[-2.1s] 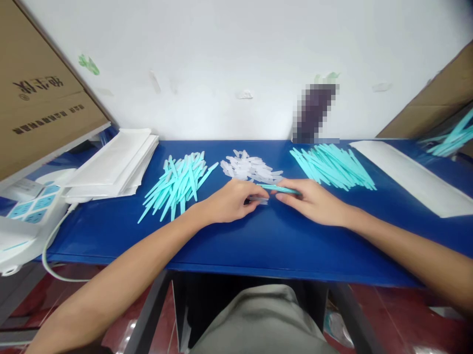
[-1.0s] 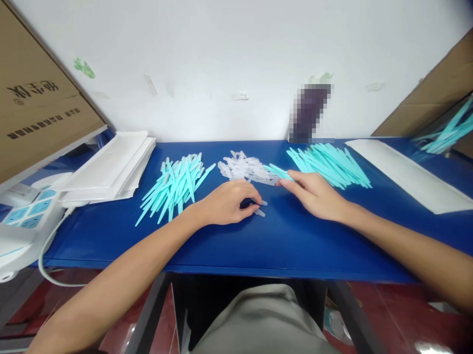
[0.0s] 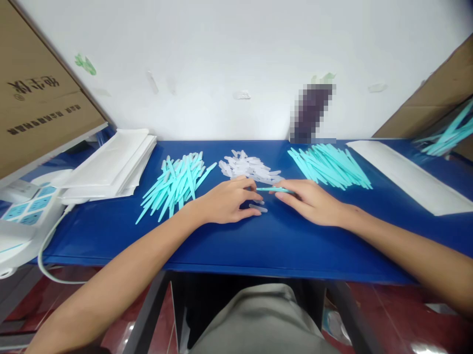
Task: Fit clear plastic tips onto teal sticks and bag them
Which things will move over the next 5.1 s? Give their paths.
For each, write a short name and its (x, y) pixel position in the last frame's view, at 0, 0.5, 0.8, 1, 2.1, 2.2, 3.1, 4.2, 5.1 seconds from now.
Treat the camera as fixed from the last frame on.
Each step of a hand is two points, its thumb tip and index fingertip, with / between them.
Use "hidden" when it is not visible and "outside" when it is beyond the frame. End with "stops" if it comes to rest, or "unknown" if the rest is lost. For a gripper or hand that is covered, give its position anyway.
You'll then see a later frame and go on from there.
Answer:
pair of teal sticks: (279, 190) (279, 191) (275, 187) (275, 191) (270, 198) (269, 199) (265, 198) hidden hidden
clear plastic tip: (260, 208) (261, 207) (260, 201) (258, 201) (255, 201) hidden hidden hidden hidden
left hand: (261, 214)/(263, 203) (261, 210)/(264, 206) (258, 201)/(260, 200) (256, 200)/(258, 200) (255, 200)/(257, 200) (257, 201)/(257, 202) (262, 199)/(253, 201) (183, 157)/(181, 151) (240, 178)/(242, 178)
right hand: (277, 194)/(271, 200) (276, 195)/(271, 201) (284, 187)/(277, 191) (284, 191)/(282, 194) (285, 197)/(269, 195) (281, 199)/(266, 197) (278, 200)/(265, 194) (311, 166)/(319, 168) (314, 167)/(317, 173)

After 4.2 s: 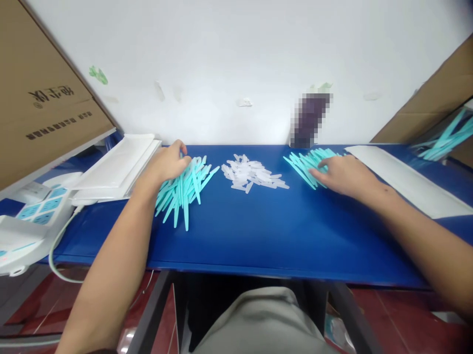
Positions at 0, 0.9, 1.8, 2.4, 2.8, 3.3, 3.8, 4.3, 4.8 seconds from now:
teal stick: hidden hidden (297, 172) (294, 168) (278, 186) (278, 187) (282, 191) (277, 190) (276, 190)
teal stick: hidden hidden (292, 175) (287, 172) (280, 190) (274, 191) (274, 194) (275, 192) hidden
clear plastic tip: hidden hidden hidden (249, 189) (252, 199) (255, 195) (255, 193) (256, 196) (259, 201)
left hand: (187, 161)/(186, 155) (242, 181)/(244, 181) (238, 189)/(240, 188) (241, 193)/(251, 186) (247, 201)/(255, 200) (249, 202)/(257, 196) (250, 200)/(256, 190) (251, 199)/(251, 198) (256, 206)/(252, 204)
right hand: (310, 170)/(318, 172) (314, 171)/(316, 176) (296, 179)/(303, 182) (296, 175)/(297, 178) (283, 192)/(285, 197) (283, 193)/(278, 196) (281, 196)/(281, 199) (282, 196)/(279, 197) (282, 196)/(271, 194)

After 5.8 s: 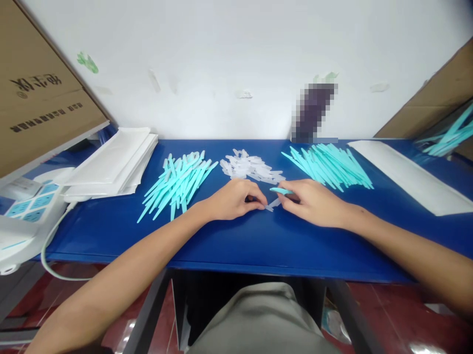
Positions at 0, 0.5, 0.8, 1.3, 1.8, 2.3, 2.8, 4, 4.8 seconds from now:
teal stick: (282, 191) (286, 194) (283, 194) (284, 197) (276, 190) (276, 192) (269, 193) (275, 194) (273, 194)
clear plastic tip: (274, 204) (273, 200) (272, 202) (265, 201) (260, 193) stops
clear plastic tip: (268, 208) (271, 206) (274, 209) (271, 207) (260, 197) stops
left hand: (265, 208)/(267, 210) (269, 208)/(273, 202) (271, 210)/(271, 210) (270, 209)/(268, 205) (257, 197)/(255, 196) stops
right hand: (280, 198)/(287, 204) (280, 199)/(278, 199) (274, 201)/(273, 204) (267, 202)/(269, 202) (283, 193)/(270, 188) (282, 194)/(268, 190) (281, 197)/(268, 190) (280, 198)/(279, 197) (280, 197)/(280, 199)

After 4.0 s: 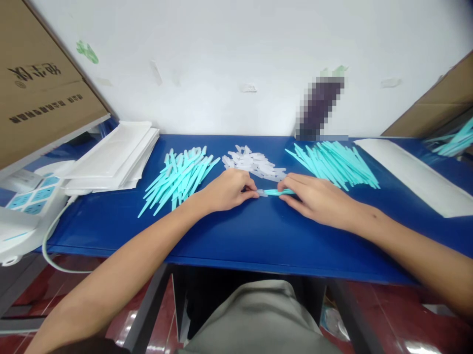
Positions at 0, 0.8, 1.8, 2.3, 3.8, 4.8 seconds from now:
teal stick: (278, 192) (276, 191) (278, 192) (276, 195) (273, 161) hidden
teal stick: (275, 194) (274, 194) (276, 195) (275, 197) (268, 195) (266, 189)
clear plastic tip: (262, 192) (262, 191) (262, 192) hidden (243, 167) hidden
clear plastic tip: (262, 195) (262, 195) (262, 195) hidden (243, 200) hidden
left hand: (258, 195)/(258, 195) (257, 195)/(257, 194) (257, 195)/(257, 196) (264, 198)/(261, 200) (248, 173)/(241, 177) (246, 189)/(247, 191)
right hand: (283, 196)/(282, 195) (283, 195)/(283, 197) (284, 194)/(274, 193) (276, 199)/(265, 194) (306, 159)/(307, 171) (318, 165)/(310, 157)

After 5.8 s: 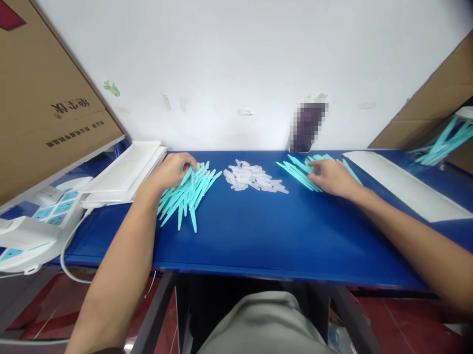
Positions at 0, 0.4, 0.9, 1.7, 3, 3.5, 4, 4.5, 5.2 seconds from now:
pair of teal sticks: (303, 167) (304, 159) (300, 167) (275, 195) (275, 197) (275, 197) (276, 196) (273, 198) (267, 202)
left hand: (187, 172)/(197, 172) (189, 166)/(199, 168) (245, 189)/(246, 187) (248, 198)/(254, 198) (256, 198)/(256, 192) (249, 196)/(255, 197) (248, 194)/(254, 197) (253, 198)/(257, 200) (262, 205)/(263, 203)
right hand: (311, 174)/(305, 168) (309, 167)/(299, 163) (303, 162)/(303, 179) (286, 193)/(275, 190) (283, 198)/(273, 197) (284, 198)/(275, 197) (284, 198)/(273, 194) (284, 199)/(273, 196) (277, 205)/(265, 202)

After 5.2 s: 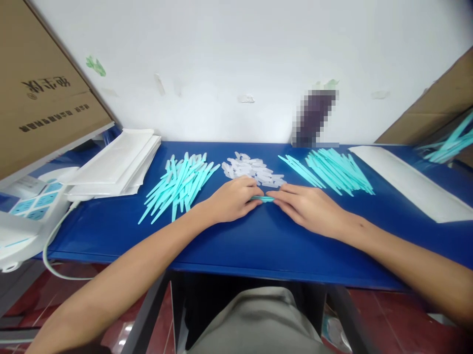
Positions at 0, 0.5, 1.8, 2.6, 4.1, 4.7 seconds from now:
pair of teal sticks: (267, 199) (223, 190) hidden hidden hidden hidden
pair of teal sticks: hidden hidden (290, 170) (302, 168) (282, 184) (279, 198)
pair of clear plastic tips: hidden hidden hidden (234, 184) (254, 199) (259, 200)
left hand: (262, 201)/(263, 199) (210, 168)/(203, 175) (215, 163)/(214, 172) (228, 182)/(232, 185) (253, 203)/(256, 199) (255, 201)/(257, 201)
right hand: (278, 202)/(265, 198) (302, 169)/(298, 173) (299, 172)/(292, 173) (307, 179)/(303, 177) (289, 189)/(285, 192) (287, 200)/(282, 204)

